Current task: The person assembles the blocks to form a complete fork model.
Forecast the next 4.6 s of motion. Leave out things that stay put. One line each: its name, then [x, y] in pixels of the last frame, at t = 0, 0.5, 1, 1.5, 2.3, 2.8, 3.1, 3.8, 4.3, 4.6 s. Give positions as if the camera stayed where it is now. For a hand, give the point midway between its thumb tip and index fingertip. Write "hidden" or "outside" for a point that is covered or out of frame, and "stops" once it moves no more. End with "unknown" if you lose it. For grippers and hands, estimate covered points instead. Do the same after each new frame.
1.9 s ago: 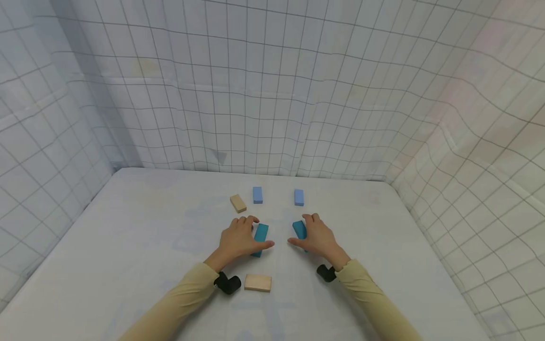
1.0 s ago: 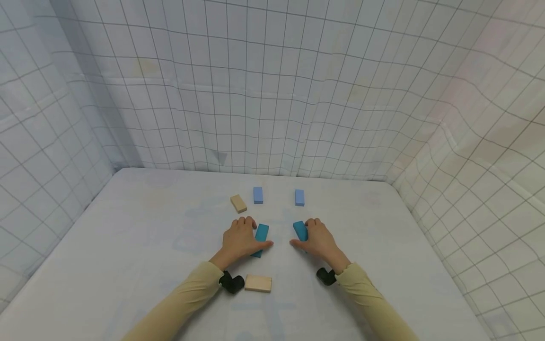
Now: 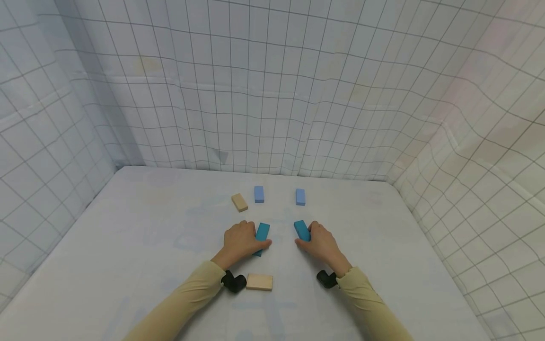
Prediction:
long teal block: [304, 233] [304, 233] [303, 234] [303, 233] [302, 230] [298, 227] [294, 223] [285, 216] [277, 213] [272, 213]
right hand: [294, 238] [294, 239] [294, 239] [293, 238] [293, 236] [289, 232] [286, 228] [277, 219] [268, 216] [263, 215]

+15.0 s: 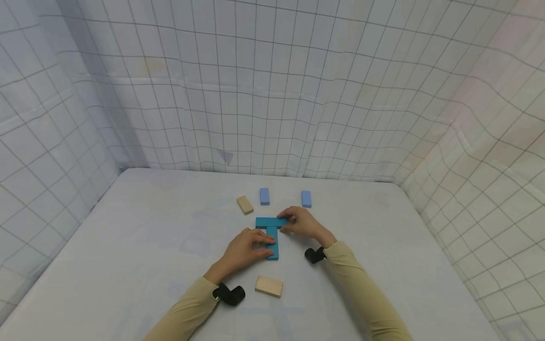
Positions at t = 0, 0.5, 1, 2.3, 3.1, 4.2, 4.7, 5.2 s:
natural wooden block: [269, 286] [269, 286] [269, 286] [269, 286] [269, 286] [272, 284] [279, 284] [282, 285]
right hand: [270, 224] [270, 223] [272, 223] [267, 253] [263, 276] [268, 283] [275, 284] [279, 286]

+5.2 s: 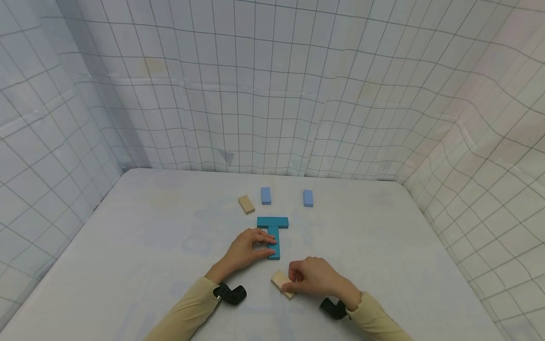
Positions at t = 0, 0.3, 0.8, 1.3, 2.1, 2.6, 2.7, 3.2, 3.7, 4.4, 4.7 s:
natural wooden block: [284, 285] [284, 285] [285, 285] [285, 286] [283, 284] [281, 278] stops
right hand: [280, 286] [275, 278] [274, 290] [275, 288] [273, 284] [270, 279] stops

